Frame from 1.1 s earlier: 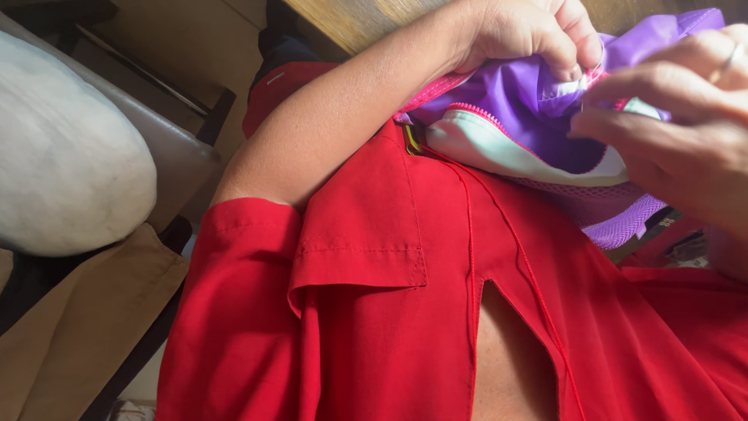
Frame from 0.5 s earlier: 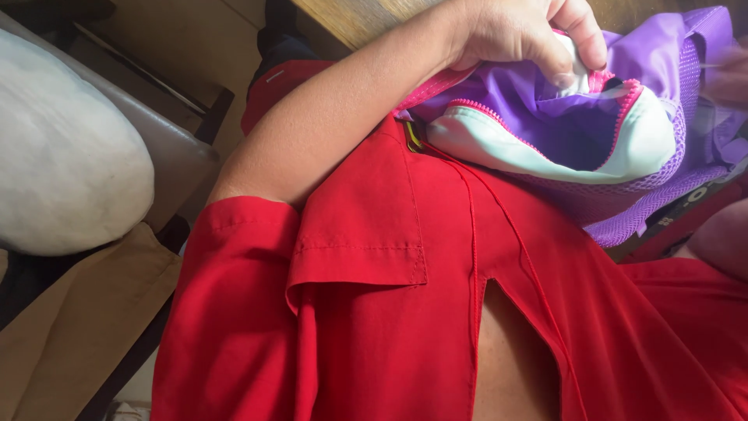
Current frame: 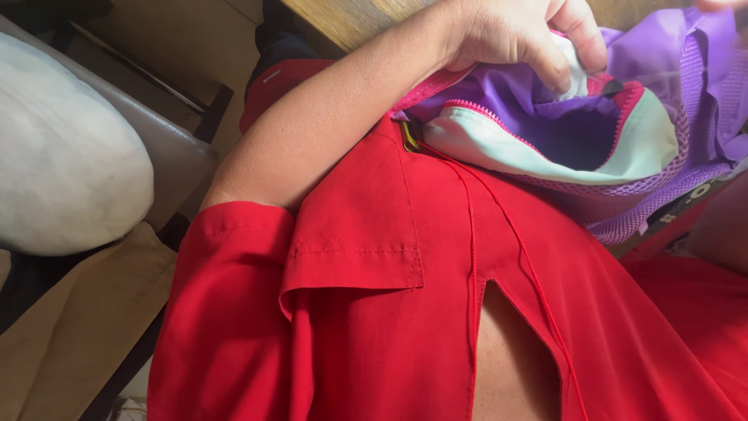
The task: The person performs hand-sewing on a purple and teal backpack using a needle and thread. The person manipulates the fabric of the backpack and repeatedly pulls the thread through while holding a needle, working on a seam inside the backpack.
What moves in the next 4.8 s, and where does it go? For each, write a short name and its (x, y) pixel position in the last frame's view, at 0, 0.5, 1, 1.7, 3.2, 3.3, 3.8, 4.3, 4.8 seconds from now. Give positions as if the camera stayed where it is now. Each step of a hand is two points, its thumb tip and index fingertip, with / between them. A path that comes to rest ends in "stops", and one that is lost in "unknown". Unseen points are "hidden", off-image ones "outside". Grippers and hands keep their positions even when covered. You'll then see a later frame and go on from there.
purple and teal backpack: (590, 134) (587, 137) (586, 138) (582, 140) (579, 144) stops
sewing needle with thread: hidden (596, 89) (594, 93) (588, 97) (578, 106) (578, 104) (578, 107) (587, 133) (578, 105)
left hand: (564, 93)/(598, 72) (561, 96)/(603, 81) (560, 99)/(601, 85) (557, 108)/(589, 83) (550, 117)/(577, 85) (549, 118)/(575, 86) (550, 117)/(578, 86) (550, 107)/(583, 77) (553, 108)/(586, 74)
right hand: (660, 65)/(660, 66) (620, 63)/(607, 73) (642, 60)/(605, 77) (599, 82)/(606, 72) (591, 86)/(593, 78) (593, 86)/(597, 80) (590, 91)/(593, 86) (594, 118)/(597, 112) (610, 93)/(616, 99)

